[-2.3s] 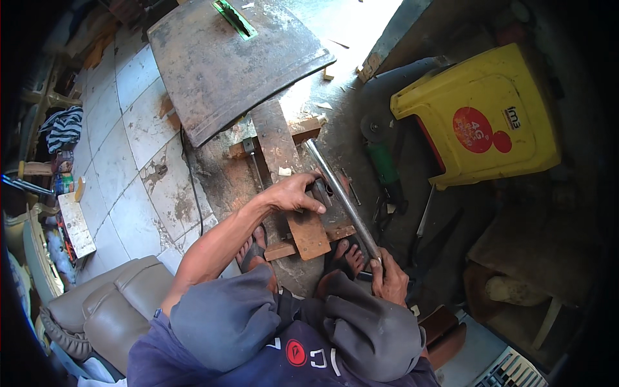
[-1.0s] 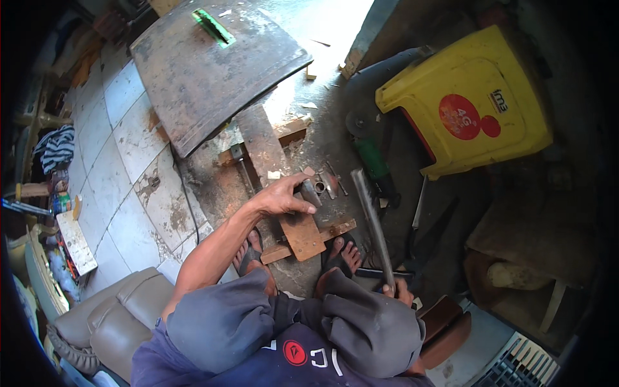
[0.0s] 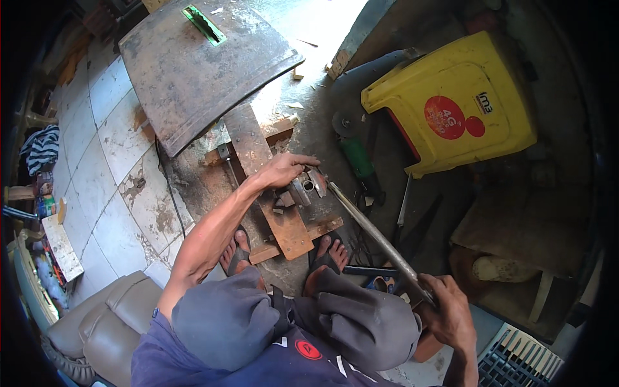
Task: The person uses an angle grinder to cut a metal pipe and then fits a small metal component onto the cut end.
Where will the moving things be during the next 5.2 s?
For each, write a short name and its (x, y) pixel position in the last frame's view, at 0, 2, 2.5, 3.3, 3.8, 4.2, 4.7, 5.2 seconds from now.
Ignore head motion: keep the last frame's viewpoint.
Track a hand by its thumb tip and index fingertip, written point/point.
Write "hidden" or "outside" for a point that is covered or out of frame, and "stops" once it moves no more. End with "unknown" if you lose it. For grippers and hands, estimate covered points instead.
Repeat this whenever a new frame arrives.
long steel pipe: (381, 242) (320, 81) (310, 95) (330, 103) (316, 134) (312, 134) (332, 100) (315, 51)
vise on wooden plank base: (274, 186) (274, 186) (272, 185) (277, 178) (274, 176) (272, 173) (276, 179) (275, 179)
left hand: (300, 169)/(316, 163) (287, 172)/(295, 169) (288, 175)/(292, 171) (299, 176)/(305, 175) (297, 178)/(302, 176) (296, 177)/(302, 176) (295, 175)/(302, 174) (298, 171)/(303, 171)
right hand: (425, 310)/(425, 274) outside (264, 2)/(282, 6) (304, 6)/(309, 4) (267, 49)/(272, 48) (245, 53)/(251, 49) (312, 4)/(312, 8) outside

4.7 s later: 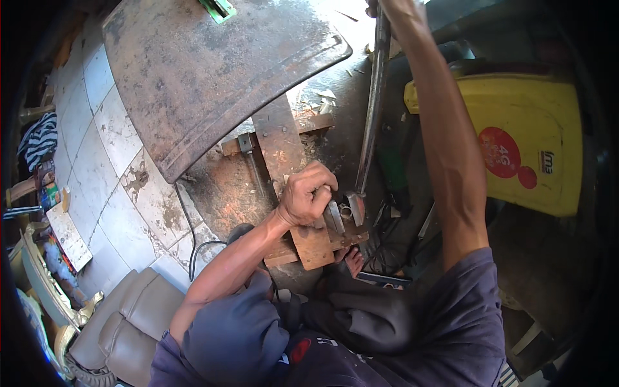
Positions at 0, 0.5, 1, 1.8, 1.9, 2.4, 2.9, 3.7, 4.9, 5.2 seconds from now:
long steel pipe: (375, 97) (366, 37) (419, 261) (388, 246) (381, 239) (389, 266) (451, 345) (349, 89) (392, 96) (360, 112)
vise on wooden plank base: (299, 192) (298, 189) (292, 188) (293, 185) (293, 185) (296, 186) (297, 182) (295, 187) (312, 180) (311, 179)
left hand: (322, 188)/(329, 188) (325, 183)/(331, 183) (350, 162)/(345, 159) (348, 160)/(343, 151) (348, 160)/(342, 151) (334, 154)/(338, 161) (334, 153)/(338, 162) (332, 160)/(336, 167) (348, 178)/(355, 174) (340, 181)/(349, 170)

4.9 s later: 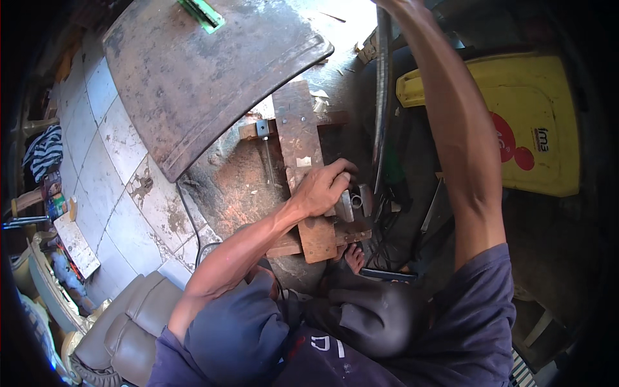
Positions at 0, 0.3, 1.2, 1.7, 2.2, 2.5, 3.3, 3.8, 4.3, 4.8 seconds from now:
long steel pipe: (382, 92) (355, 111) (357, 81) (409, 45) (443, 251) (414, 266) (378, 249) (383, 260) (449, 337) (459, 139)
left hand: (344, 175)/(351, 171) (336, 178)/(345, 168) (336, 175)/(345, 167) (340, 164)/(344, 161) (356, 161)/(345, 165) (365, 161)/(353, 173) (360, 159)/(350, 168) (359, 157)/(341, 162) (352, 152)/(340, 157) (354, 158)/(344, 164)

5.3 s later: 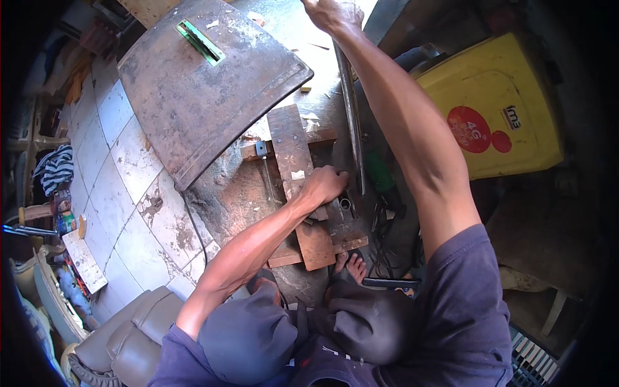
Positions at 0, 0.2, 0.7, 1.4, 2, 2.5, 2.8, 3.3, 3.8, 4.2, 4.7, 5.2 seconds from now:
long steel pipe: (350, 106) (348, 112) (345, 133) (347, 104) (413, 274) (375, 266) (389, 282) (388, 277) (388, 277) (388, 277) (388, 277) (383, 270)
small metal sleeve: (345, 204) (345, 204) (345, 204) (345, 204) (345, 201) (343, 202) (342, 201) (343, 202) (344, 203) (345, 206) (342, 193) (324, 195)
left hand: (345, 174)/(341, 179) (342, 174)/(341, 179) (334, 170)/(337, 179) (333, 171)/(333, 177) (343, 204)/(337, 182) (340, 207)/(329, 188) (338, 206)/(328, 187) (344, 209)/(333, 191) (341, 211)/(334, 191) (342, 209)/(337, 191) (337, 194)/(335, 177) (303, 195)/(328, 167)
right hand: outside (301, 8)/outside (294, 45)/(309, 38) (319, 2)/(328, 4) (459, 340)/(448, 335) (384, 323)/(387, 317) (398, 294)/(406, 283) (358, 208)/(351, 195) (365, 169)/(353, 162) (366, 182)/(350, 201) (375, 188)/(354, 193) (382, 212)/(381, 202)

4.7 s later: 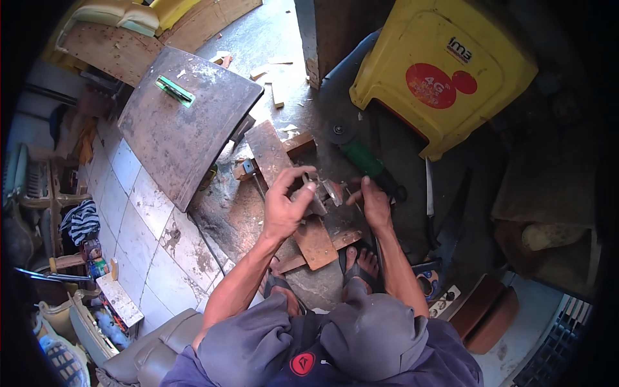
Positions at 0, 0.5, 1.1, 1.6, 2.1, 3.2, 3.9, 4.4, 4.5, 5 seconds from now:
long steel pipe: (380, 259) (374, 251) (389, 246) (469, 201) (477, 212) hidden hidden hidden hidden hidden
small metal sleeve: (309, 181) (283, 182) (276, 199) (279, 200) (273, 199) (263, 197) (260, 194) (277, 195) (295, 206) (319, 208)
vise on wooden plank base: (291, 196) (291, 196) (291, 196) (291, 196) (295, 196) (298, 179) (298, 179) (300, 178) (295, 180) (300, 181)
left hand: (315, 186)/(312, 172) (274, 192)/(296, 163) (269, 197)/(275, 188) (285, 206)/(279, 191) (280, 204)/(273, 193) (256, 196)/(260, 188) (256, 199)/(258, 195) (270, 203)/(275, 196) (290, 208)/(292, 203) (314, 213)/(314, 200)
right hand: (363, 175)/(349, 187) (377, 197)/(375, 189) (391, 275)/(400, 261) (466, 211)/(476, 204) (324, 260)/(342, 223) (346, 231)/(345, 183) (347, 229)/(345, 181) (344, 230)/(344, 183) (342, 232)/(346, 191) (410, 277)/(413, 268)

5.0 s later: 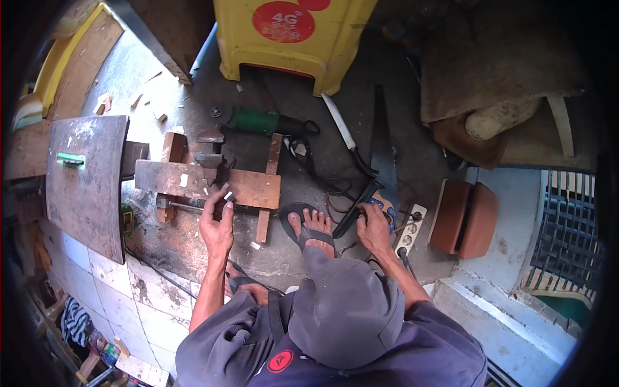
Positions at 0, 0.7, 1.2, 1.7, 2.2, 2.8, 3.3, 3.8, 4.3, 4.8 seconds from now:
small metal sleeve: (229, 196) (217, 201) (206, 201) (192, 196) (197, 206) (192, 201) (192, 197) (193, 195) (195, 217) (190, 205)
left hand: (228, 203)/(224, 191) (215, 204)/(214, 196) (202, 204)/(206, 198) (180, 205)/(192, 197) (196, 208)/(196, 200) (189, 206)/(187, 196) (178, 208)/(188, 193) (184, 205)/(190, 193) (200, 218)/(194, 217) (189, 207)/(194, 206)
right hand: (362, 216)/(360, 206) (363, 192)/(361, 182) (304, 223)/(296, 213) (297, 210)/(290, 200) (303, 212)/(295, 200) (301, 207)/(297, 199) (291, 218)/(293, 215) (289, 219)/(292, 219) (313, 213)/(311, 209) (319, 195)/(318, 191)

